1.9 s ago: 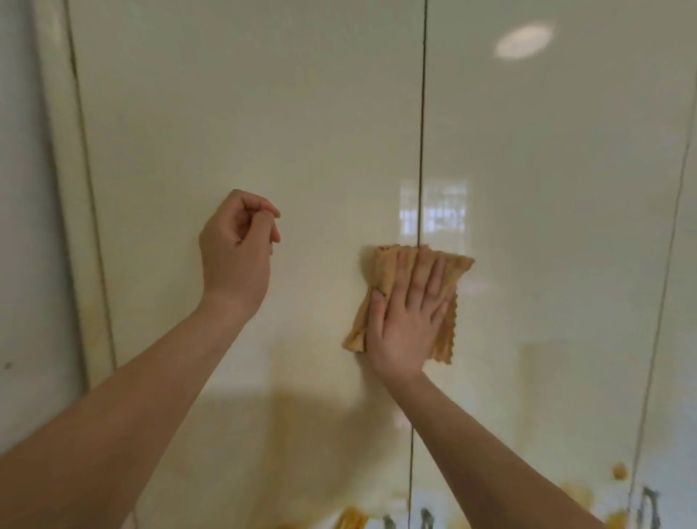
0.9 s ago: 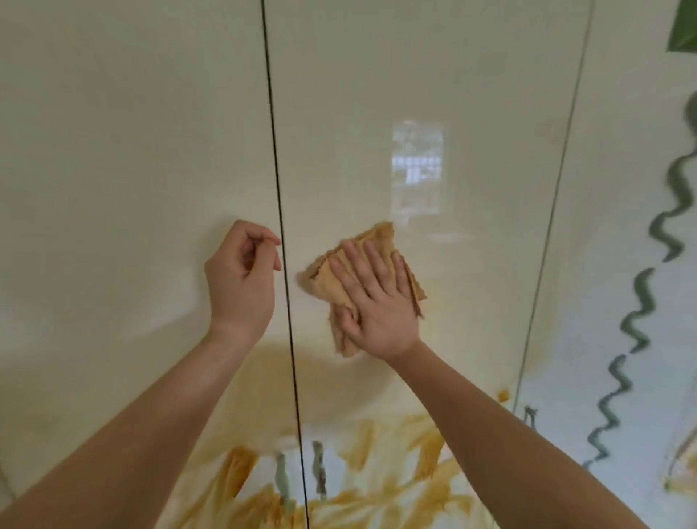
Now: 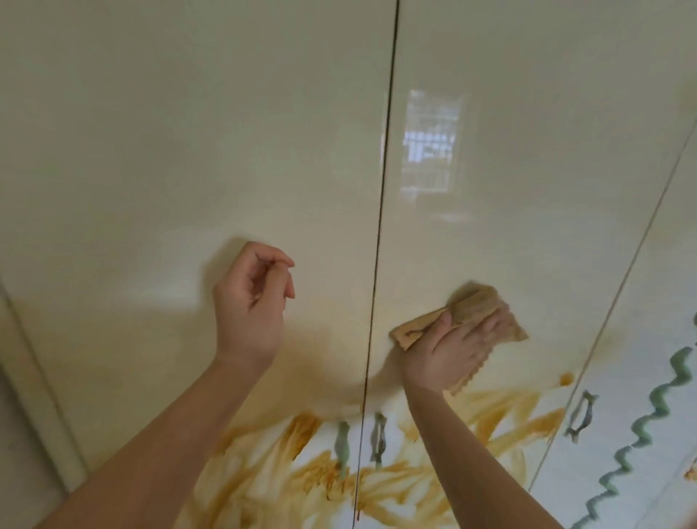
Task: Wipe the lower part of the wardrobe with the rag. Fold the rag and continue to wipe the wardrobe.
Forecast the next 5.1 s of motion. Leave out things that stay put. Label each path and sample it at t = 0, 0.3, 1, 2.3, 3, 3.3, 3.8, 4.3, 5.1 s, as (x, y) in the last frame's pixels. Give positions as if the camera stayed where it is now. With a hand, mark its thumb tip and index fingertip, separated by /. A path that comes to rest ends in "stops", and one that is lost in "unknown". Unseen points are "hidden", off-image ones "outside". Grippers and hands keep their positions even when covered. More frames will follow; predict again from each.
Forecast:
tan cleaning rag: (463, 324) (266, 324) (238, 377) (548, 252) (453, 201) (459, 225) (483, 282) (430, 293) (385, 186)
left hand: (279, 265)/(291, 266) (106, 297)/(111, 300) (174, 336)/(179, 341) (524, 219)/(534, 213) (441, 116)/(452, 116) (471, 112)/(457, 122) (433, 161)/(444, 170) (331, 233)/(318, 221) (271, 76)/(277, 67)
right hand: (452, 313)/(496, 309) (230, 330)/(248, 283) (224, 403)/(190, 378) (567, 258)/(564, 209) (494, 236)/(477, 238) (490, 146)/(467, 176) (522, 104)/(533, 127) (563, 234)/(564, 230) (530, 126)/(513, 113)

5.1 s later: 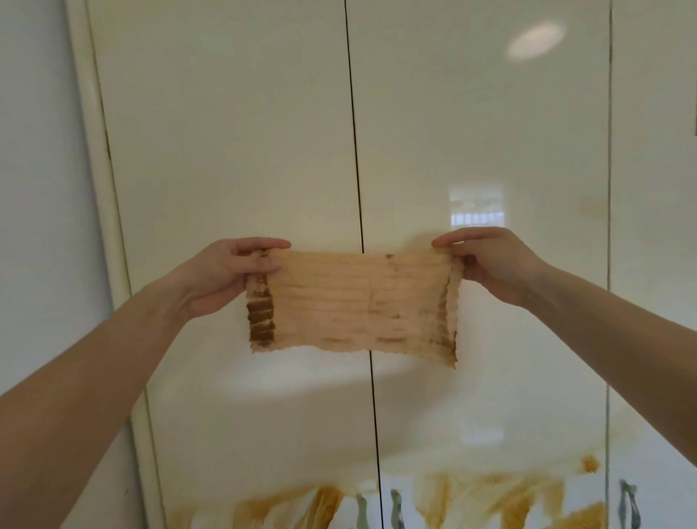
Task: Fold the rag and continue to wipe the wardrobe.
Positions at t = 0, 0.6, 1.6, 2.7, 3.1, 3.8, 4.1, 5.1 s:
tan cleaning rag: (354, 303) (343, 295) (464, 380) (473, 409) (484, 460) outside outside outside
left hand: (282, 266)/(291, 252) (279, 267)/(274, 260) (395, 355)/(407, 354) (468, 416)/(464, 382) (478, 466)/(476, 436) outside/(465, 526) outside outside
right hand: (452, 254)/(435, 250) (422, 259)/(427, 266) (549, 353)/(529, 340) (485, 415)/(486, 379) (499, 463)/(500, 432) outside/(488, 528) outside outside

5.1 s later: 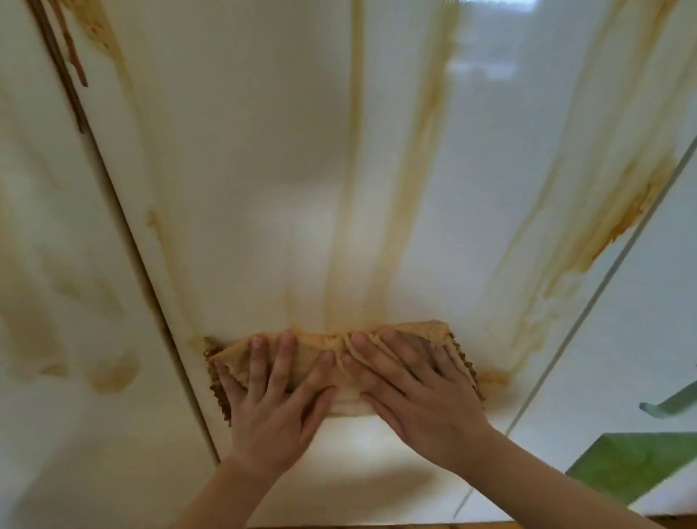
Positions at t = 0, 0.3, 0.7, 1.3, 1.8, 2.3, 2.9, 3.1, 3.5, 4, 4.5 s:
tan cleaning rag: (342, 371) (408, 388) (459, 262) hidden hidden outside (432, 377) (410, 391) (252, 331) (62, 116) outside
left hand: (331, 381)/(327, 337) (399, 400)/(408, 358) (444, 285)/(469, 213) unknown
right hand: (366, 384)/(348, 343) (430, 398)/(438, 355) (481, 287)/(521, 213) unknown

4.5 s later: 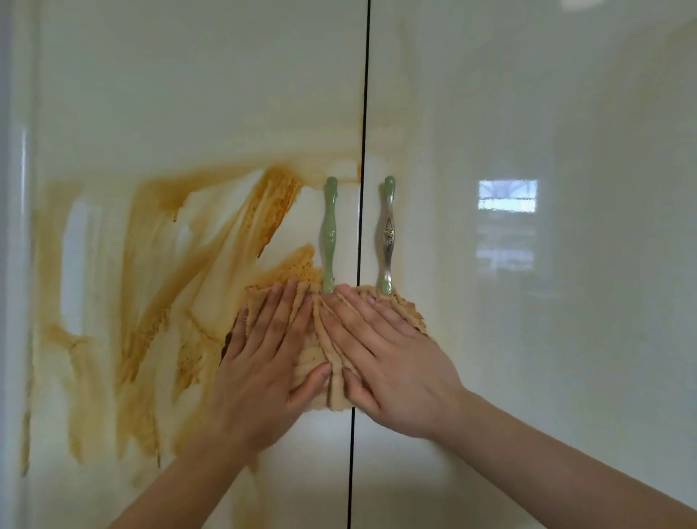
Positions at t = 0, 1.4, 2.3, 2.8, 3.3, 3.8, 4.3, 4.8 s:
tan cleaning rag: (323, 344) (205, 147) (118, 379) (145, 527) outside (286, 527) (192, 292) (150, 135)
left hand: (327, 360)/(304, 294) (189, 164)/(182, 105) (79, 392)/(69, 347) outside/(81, 506) outside outside/(248, 519) (187, 314)/(167, 266) (122, 151)/(114, 99)
right hand: (348, 362)/(332, 303) (220, 146)/(229, 83) (115, 390)/(98, 334) outside/(118, 489) outside outside/(256, 496) (202, 305)/(185, 247) (158, 141)/(151, 80)

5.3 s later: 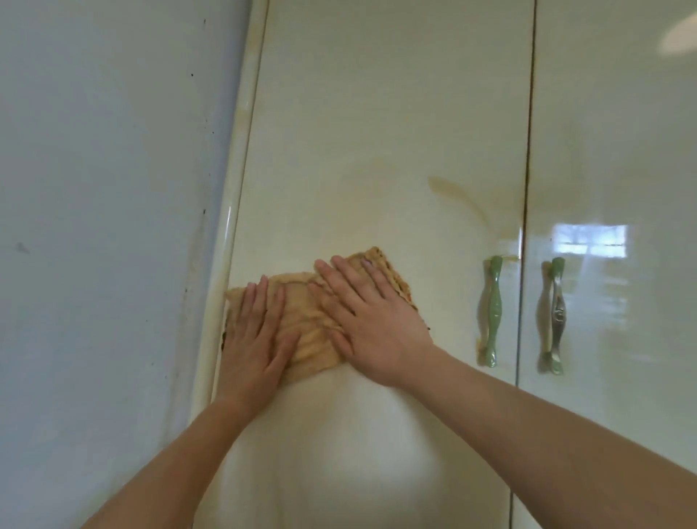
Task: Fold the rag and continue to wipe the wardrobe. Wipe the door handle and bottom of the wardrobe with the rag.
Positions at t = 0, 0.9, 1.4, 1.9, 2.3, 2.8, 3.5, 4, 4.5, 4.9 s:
tan cleaning rag: (314, 319) (543, 402) outside outside outside (634, 182) (332, 227) (481, 174) (512, 217) (518, 251)
left hand: (292, 329)/(279, 286) (499, 395)/(501, 322) unknown
right hand: (330, 325)/(320, 283) (570, 421)/(568, 343) unknown

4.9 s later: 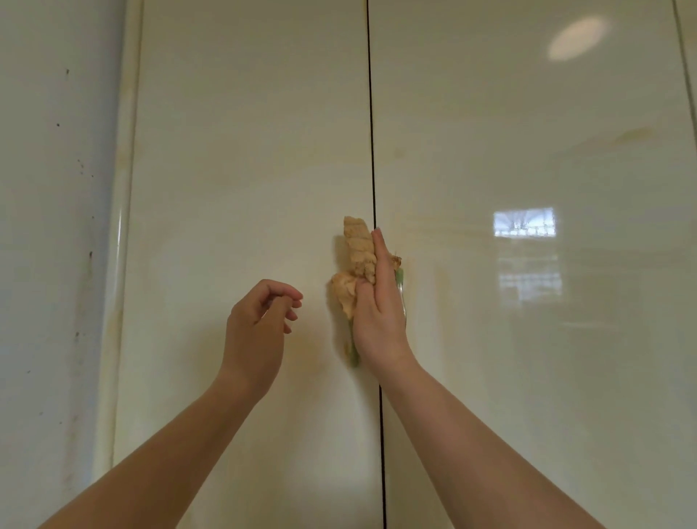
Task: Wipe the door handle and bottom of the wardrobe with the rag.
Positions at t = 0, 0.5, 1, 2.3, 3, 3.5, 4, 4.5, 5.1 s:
tan cleaning rag: (359, 267) (362, 338) (367, 485) (333, 433) (595, 366) outside (382, 426) outside outside
left hand: (281, 303)/(299, 302) (284, 327)/(302, 328) (292, 352)/(310, 349) (224, 369)/(244, 368) (328, 402)/(346, 403) (342, 420)/(360, 424) (311, 425)/(329, 429) outside outside
right hand: (367, 280)/(377, 233) (379, 349)/(376, 301) (378, 494)/(370, 426) (311, 457)/(312, 390) (571, 354)/(602, 315) outside (356, 439)/(358, 382) outside outside

